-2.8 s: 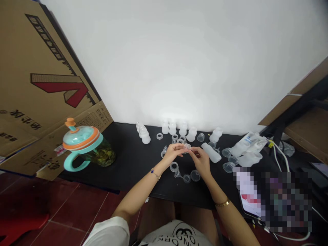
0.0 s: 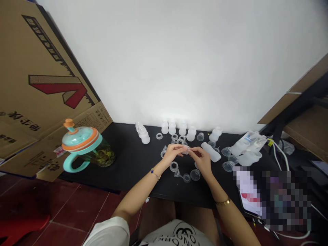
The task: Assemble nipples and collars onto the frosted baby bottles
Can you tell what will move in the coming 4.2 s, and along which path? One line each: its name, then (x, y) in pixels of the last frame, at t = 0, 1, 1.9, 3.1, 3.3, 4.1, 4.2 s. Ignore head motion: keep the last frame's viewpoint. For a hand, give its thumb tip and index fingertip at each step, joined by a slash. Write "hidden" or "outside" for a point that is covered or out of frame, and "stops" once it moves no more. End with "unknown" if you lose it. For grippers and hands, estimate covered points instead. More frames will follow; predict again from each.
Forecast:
left hand: (187, 148)/(187, 148) (184, 145)/(185, 147) (185, 146)/(185, 149) (185, 145)/(185, 146) (185, 145)/(185, 147) (187, 149)/(188, 155) (188, 151)/(190, 156)
right hand: (189, 150)/(189, 151) (186, 152)/(186, 148) (186, 152)/(186, 154) (188, 150)/(187, 147) (190, 149)/(188, 148) (196, 145)/(196, 151) (195, 145)/(194, 150)

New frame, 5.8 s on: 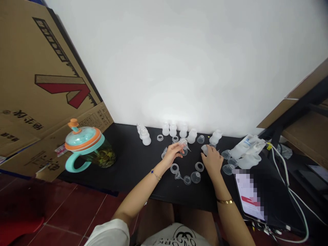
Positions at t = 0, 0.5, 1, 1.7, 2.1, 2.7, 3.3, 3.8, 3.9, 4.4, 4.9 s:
frosted baby bottle: (208, 150) (207, 149) (206, 143) (204, 142) (202, 143) (199, 145) (194, 150) (194, 151) stops
left hand: (183, 145)/(185, 147) (187, 150)/(185, 148) (188, 153)/(185, 140) (181, 143)/(181, 146) (178, 141)/(181, 148) (184, 146)/(181, 143) (183, 144)/(183, 143) stops
right hand: (204, 153)/(206, 145) (202, 151)/(205, 142) (201, 146)/(200, 142) (200, 147)/(196, 146) (198, 148)/(194, 148) (193, 151)/(192, 146) (188, 155)/(185, 154) (187, 156)/(185, 155) stops

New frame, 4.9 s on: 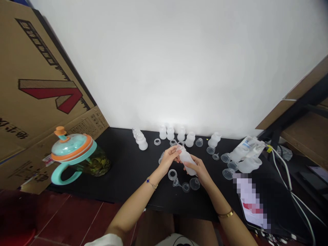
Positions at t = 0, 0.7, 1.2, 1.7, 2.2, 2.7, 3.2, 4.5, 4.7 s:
translucent collar with nipple: (181, 150) (181, 149) (182, 150) (182, 149) (182, 149) (183, 148) (185, 149) (192, 149) (196, 151)
left hand: (182, 150)/(183, 148) (183, 151)/(182, 148) (181, 150)/(183, 147) (182, 152)/(183, 145) (182, 152)/(184, 145) (182, 152)/(181, 147) (182, 153)/(183, 146) (191, 165)/(188, 152) (192, 169)/(191, 155)
right hand: (183, 162)/(182, 158) (183, 162)/(182, 156) (183, 162)/(182, 155) (183, 162)/(182, 155) (183, 162)/(182, 156) (184, 161)/(184, 154) (183, 162)/(183, 153) (192, 155)/(194, 147) (196, 152)/(196, 146)

